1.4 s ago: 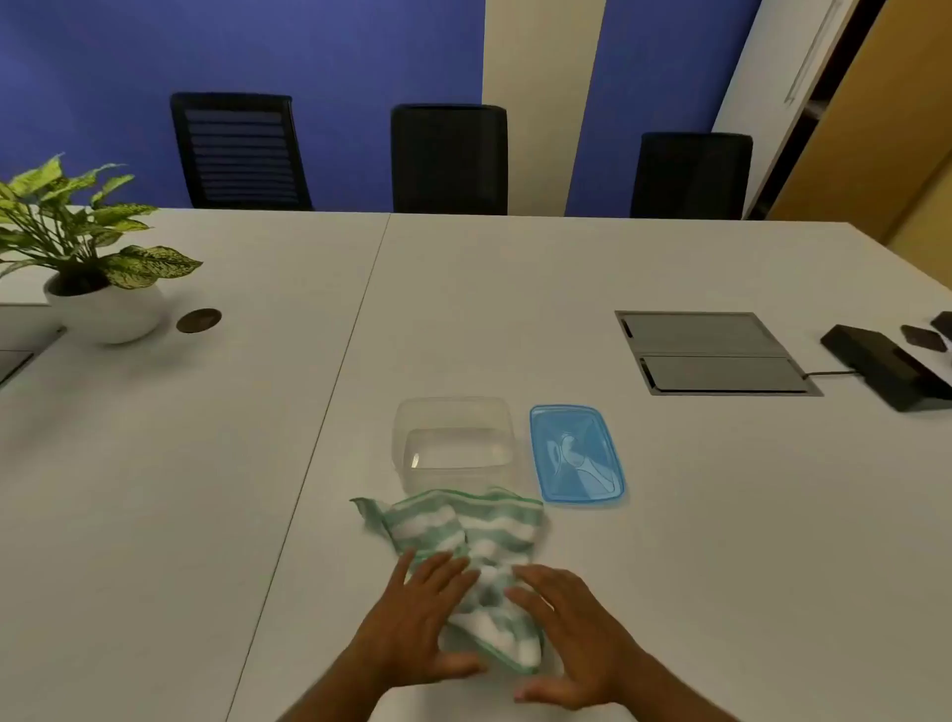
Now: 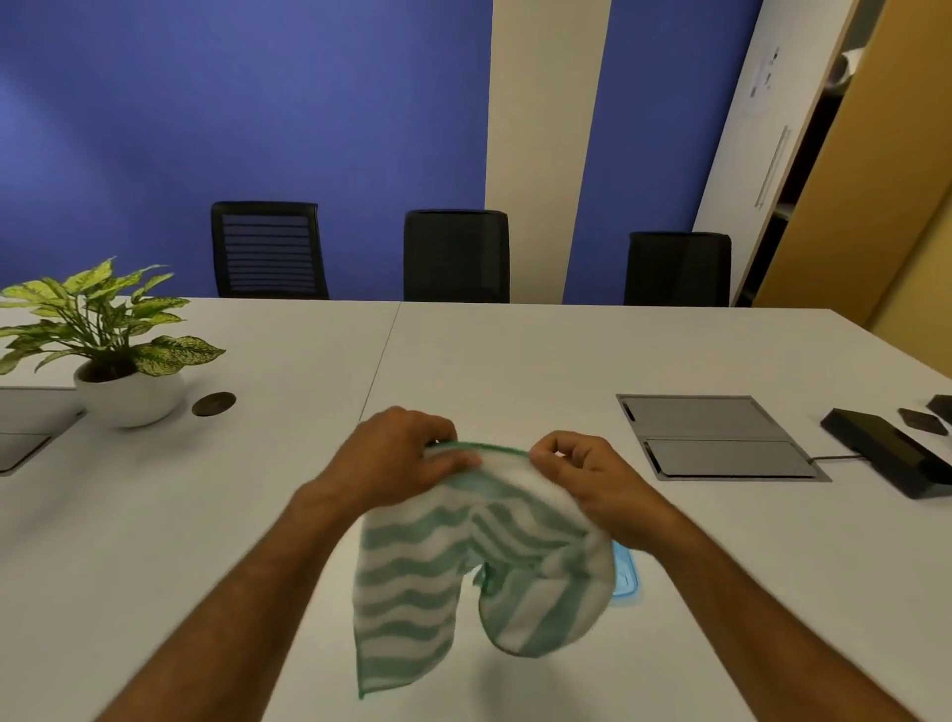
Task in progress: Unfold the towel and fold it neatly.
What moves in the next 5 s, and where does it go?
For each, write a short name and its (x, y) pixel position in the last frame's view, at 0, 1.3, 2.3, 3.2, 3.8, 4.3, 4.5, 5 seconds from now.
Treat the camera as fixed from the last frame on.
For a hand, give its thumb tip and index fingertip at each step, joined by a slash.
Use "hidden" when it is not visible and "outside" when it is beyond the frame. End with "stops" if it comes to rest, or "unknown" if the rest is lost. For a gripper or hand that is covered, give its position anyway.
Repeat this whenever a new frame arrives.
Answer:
green and white striped towel: (479, 543) (474, 474) (526, 504) (457, 451) (495, 453) (507, 457) (510, 461) (500, 509)
left hand: (481, 455)/(442, 465) (335, 400)/(297, 409) (523, 314)/(509, 320) (380, 242)/(363, 259) (342, 280)/(334, 296) (386, 286)/(378, 314) (450, 293)/(441, 319) (508, 313)/(517, 325)
right hand: (525, 454)/(529, 470) (621, 384)/(631, 384) (496, 320)/(514, 315) (596, 374)/(596, 397) (672, 321)/(642, 324) (615, 302)/(614, 330) (575, 298)/(574, 327) (527, 307)/(510, 337)

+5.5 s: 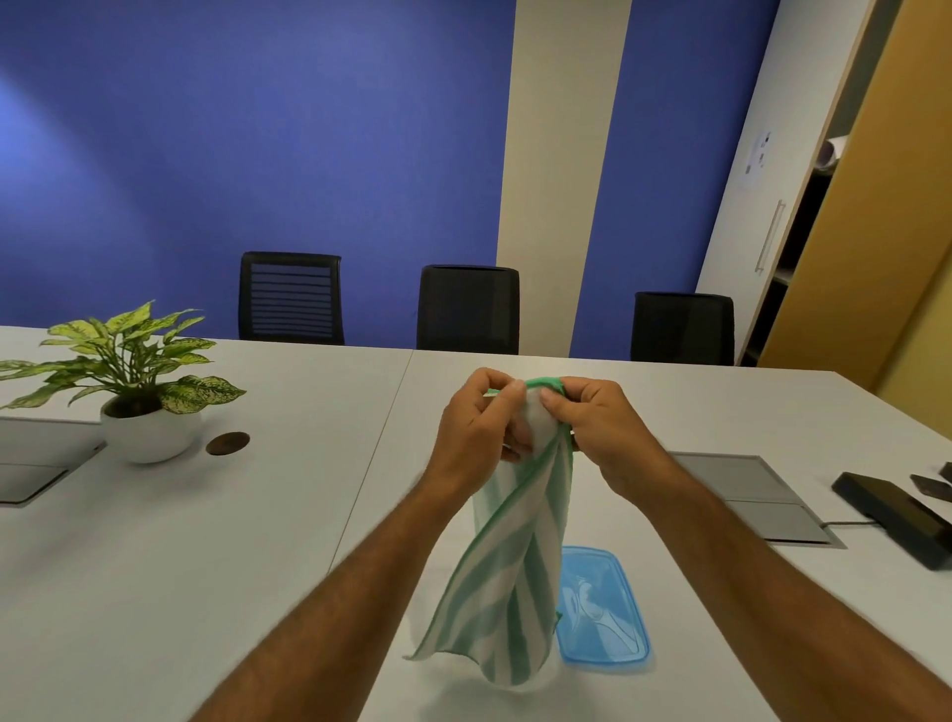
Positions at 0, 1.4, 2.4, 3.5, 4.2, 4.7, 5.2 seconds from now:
green and white striped towel: (513, 554) (533, 528) (497, 504) (462, 419) (443, 455) (438, 487) (433, 507)
left hand: (517, 383)/(517, 394) (560, 411)/(545, 364) (555, 347)/(546, 346) (526, 203)/(515, 208) (365, 247)/(349, 262) (306, 312)/(299, 329) (307, 359)/(284, 359)
right hand: (539, 382)/(525, 398) (558, 395)/(554, 386) (544, 486)/(532, 477) (511, 569)/(509, 585) (585, 572)/(582, 575) (615, 554)/(615, 538) (625, 551)/(622, 546)

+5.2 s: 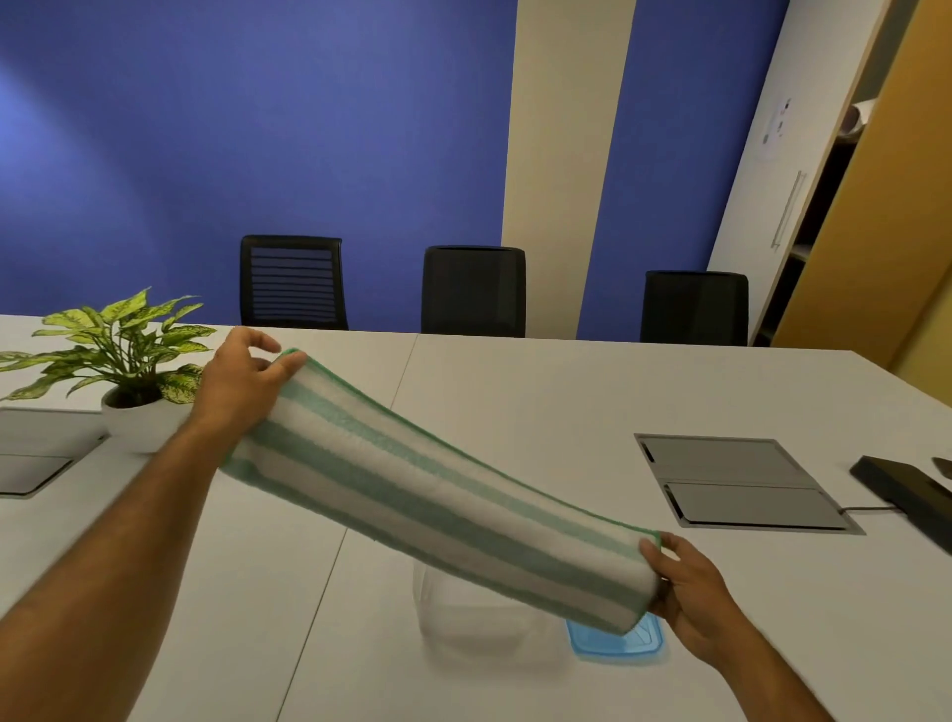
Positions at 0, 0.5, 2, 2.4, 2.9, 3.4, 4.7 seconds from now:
green and white striped towel: (439, 503) (463, 524) (500, 511) (504, 520) (507, 526) (513, 527) (518, 540)
left hand: (303, 350)/(278, 349) (306, 435)/(325, 413) (332, 509)/(351, 443) (382, 495)/(391, 427) (482, 484)/(479, 410) (522, 511)/(525, 430) (534, 484)/(519, 461)
right hand: (641, 546)/(637, 540) (648, 514)/(652, 498) (652, 525)/(639, 479) (615, 508)/(602, 456) (541, 492)/(533, 427) (510, 477)/(504, 427) (527, 491)/(526, 488)

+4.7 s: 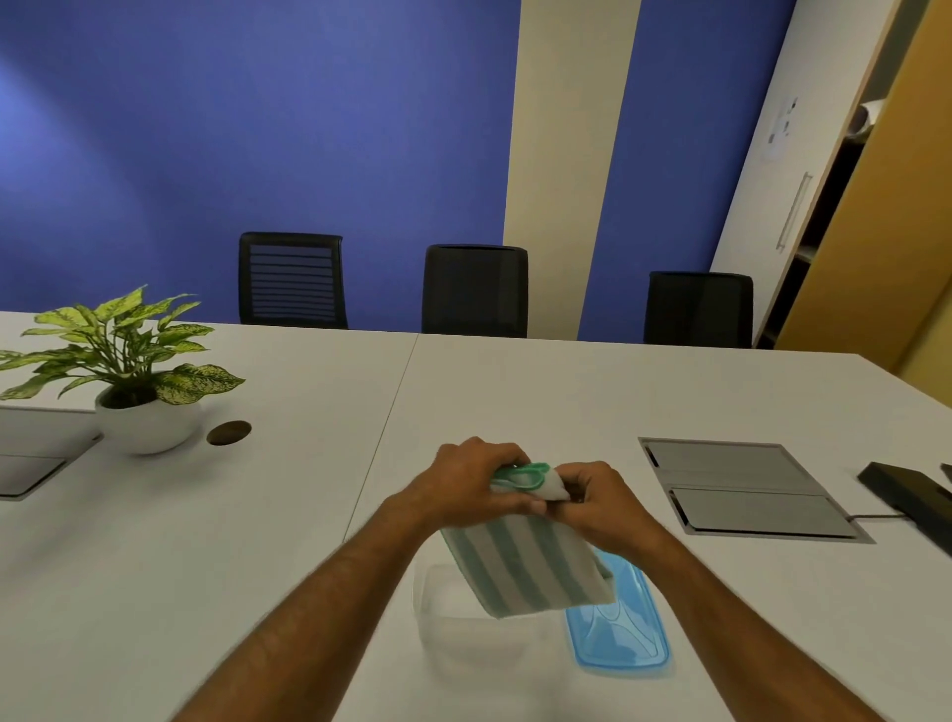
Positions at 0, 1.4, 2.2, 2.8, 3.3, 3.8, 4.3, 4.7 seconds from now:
green and white striped towel: (524, 554) (481, 539) (499, 511) (488, 536) (500, 545) (505, 542) (518, 550) (517, 569)
left hand: (541, 496)/(525, 471) (490, 444)/(473, 435) (448, 400)/(443, 421) (399, 476)/(402, 472) (434, 561)/(439, 484) (437, 562)/(445, 483) (492, 559)/(485, 468) (528, 572)/(515, 465)
right hand: (533, 502)/(532, 499) (540, 578)/(539, 519) (566, 517)/(550, 507) (578, 514)/(570, 478) (581, 575)/(569, 499) (584, 568)/(571, 487) (559, 551)/(544, 471) (509, 543)/(510, 472)

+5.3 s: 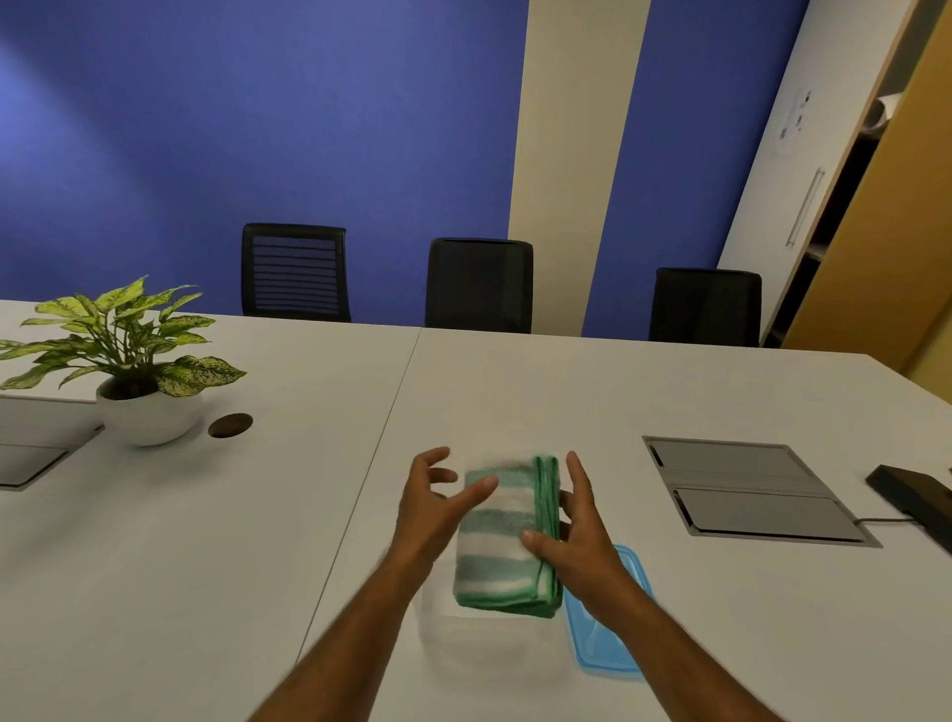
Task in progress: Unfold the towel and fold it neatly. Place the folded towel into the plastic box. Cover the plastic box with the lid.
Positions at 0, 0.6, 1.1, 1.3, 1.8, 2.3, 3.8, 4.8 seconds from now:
green and white striped towel: (506, 536) (496, 563) (512, 561) (521, 543) (496, 545) (487, 552) (488, 578) (479, 587)
blue plastic lid: (599, 636) (599, 636) (599, 636) (599, 636) (599, 636) (599, 636) hidden (611, 602)
left hand: (498, 480)/(451, 446) (527, 546)/(511, 493) (499, 582)/(502, 512) (477, 549)/(464, 510) (443, 526)/(445, 523) (449, 585)/(454, 532) (457, 585)/(463, 554) (628, 589)/(579, 585)
right hand: (518, 540)/(562, 454) (527, 492)/(540, 460) (540, 496)/(547, 505) (559, 485)/(562, 499) (548, 542)/(559, 523) (531, 574)/(518, 533) (515, 561)/(508, 531) (653, 628)/(663, 634)

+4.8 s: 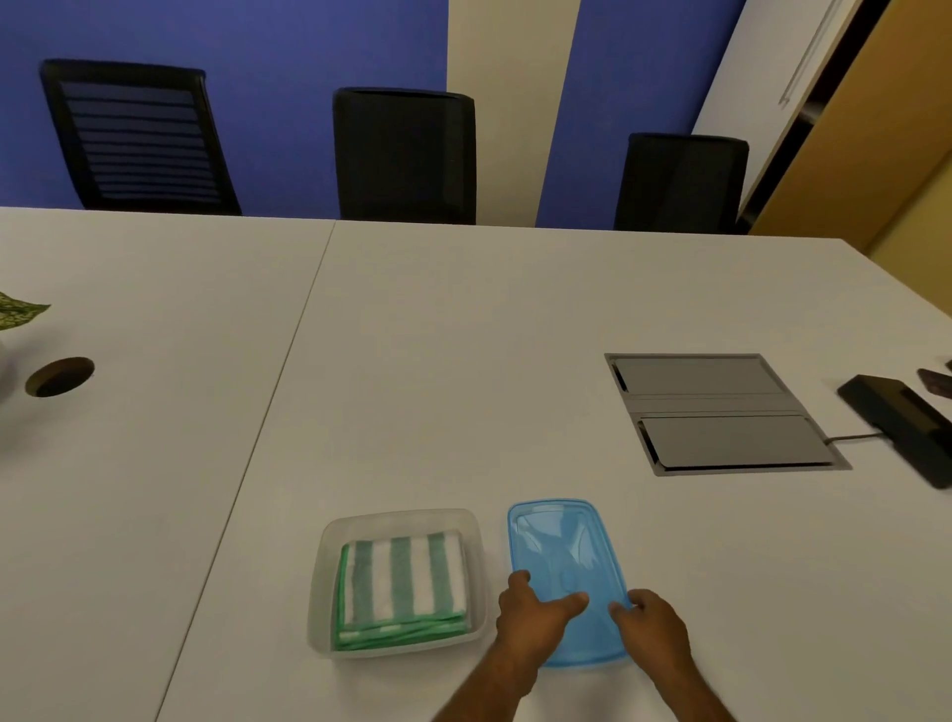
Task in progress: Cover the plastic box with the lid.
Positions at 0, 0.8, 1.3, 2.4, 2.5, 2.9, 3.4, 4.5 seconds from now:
blue plastic lid: (565, 579) (562, 517) (441, 556) (402, 578) stops
left hand: (588, 589)/(528, 569) (481, 489)/(499, 500) (360, 559)/(365, 534) (364, 592)/(319, 559) (363, 594)/(322, 564) (368, 591)/(325, 564) (345, 553)/(331, 557) (352, 644)/(336, 544)
right hand: (613, 606)/(623, 605) (621, 557)/(611, 536) (496, 646)/(492, 552) (455, 569)/(482, 533) (455, 574)/(481, 536) (454, 574)/(475, 558) (453, 571)/(480, 566) (453, 569)/(482, 567)

